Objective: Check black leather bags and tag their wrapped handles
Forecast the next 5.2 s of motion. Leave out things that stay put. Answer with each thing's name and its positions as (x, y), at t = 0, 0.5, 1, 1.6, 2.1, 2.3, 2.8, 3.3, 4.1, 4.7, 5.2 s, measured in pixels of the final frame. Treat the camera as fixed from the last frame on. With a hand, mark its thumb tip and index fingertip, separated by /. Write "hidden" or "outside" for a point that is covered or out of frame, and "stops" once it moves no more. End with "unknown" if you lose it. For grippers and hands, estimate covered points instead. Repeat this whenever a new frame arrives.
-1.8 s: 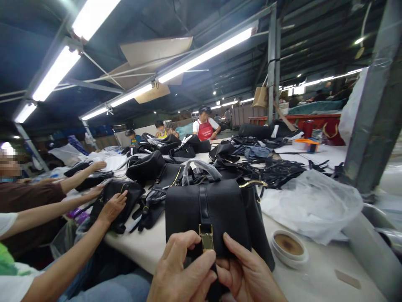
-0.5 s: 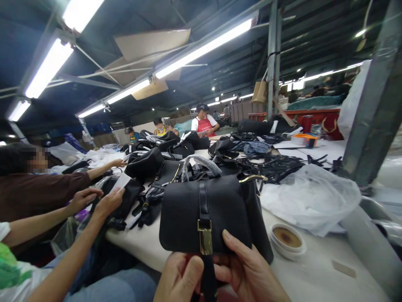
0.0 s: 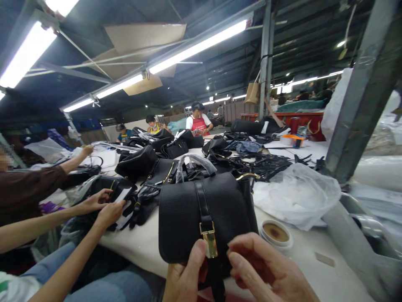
left hand: (200, 242)/(205, 264) (202, 245)/(210, 269) (204, 245)/(214, 249) (206, 243)/(213, 255) (207, 241)/(219, 262) (204, 241)/(216, 264) (203, 245)/(210, 269) (203, 243)/(212, 261) (203, 243)/(211, 258) (203, 243)/(209, 259) (202, 243)/(206, 265)

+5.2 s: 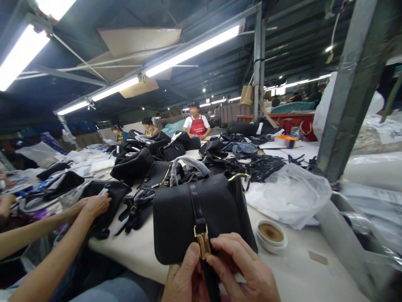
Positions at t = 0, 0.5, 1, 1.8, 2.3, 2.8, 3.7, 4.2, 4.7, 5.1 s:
black leather backpack with gold buckle and wrapped handle: (202, 221) (200, 222) (202, 225) (201, 224) (204, 225) (208, 224) (199, 210) (194, 200) (188, 190) (183, 181)
left hand: (197, 245)/(201, 268) (197, 246)/(205, 266) (202, 251)/(209, 258) (199, 251)/(207, 255) unknown

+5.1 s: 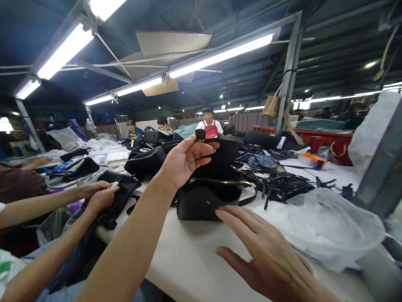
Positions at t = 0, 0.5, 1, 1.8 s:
black leather backpack with gold buckle and wrapped handle: (210, 189) (206, 187) (198, 189) (200, 184)
left hand: (190, 138)/(207, 151) (188, 138)/(200, 148) (195, 187)/(205, 189) (199, 187)/(204, 188)
right hand: (223, 241)/(216, 215) (219, 190)/(215, 183) (225, 181)/(219, 168) (358, 269)/(371, 291)

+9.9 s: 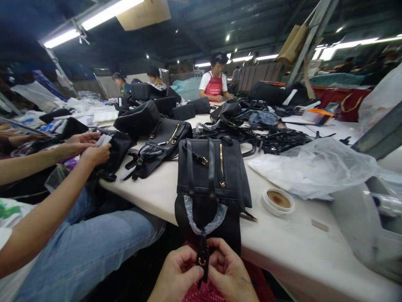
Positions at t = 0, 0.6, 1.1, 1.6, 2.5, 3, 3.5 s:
left hand: (201, 275)/(204, 273) (206, 267)/(207, 267) (208, 275)/(210, 271) (212, 271)/(207, 268) (205, 271)/(194, 267) (209, 275)/(206, 251) (214, 276)/(208, 283)
right hand: (198, 266)/(202, 249) (205, 274)/(206, 259) (206, 271)/(211, 261) (212, 266)/(206, 266) (213, 283)/(215, 286) (217, 281)/(217, 282) (216, 296)/(215, 293)

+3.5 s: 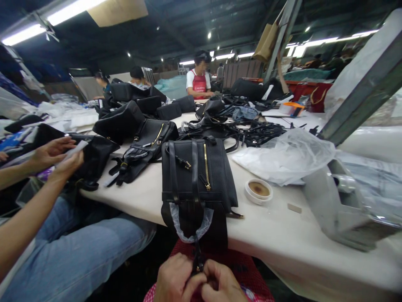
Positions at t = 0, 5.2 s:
left hand: (202, 272)/(197, 279) (195, 278)/(193, 280)
right hand: (206, 290)/(205, 287) (208, 280)/(204, 276)

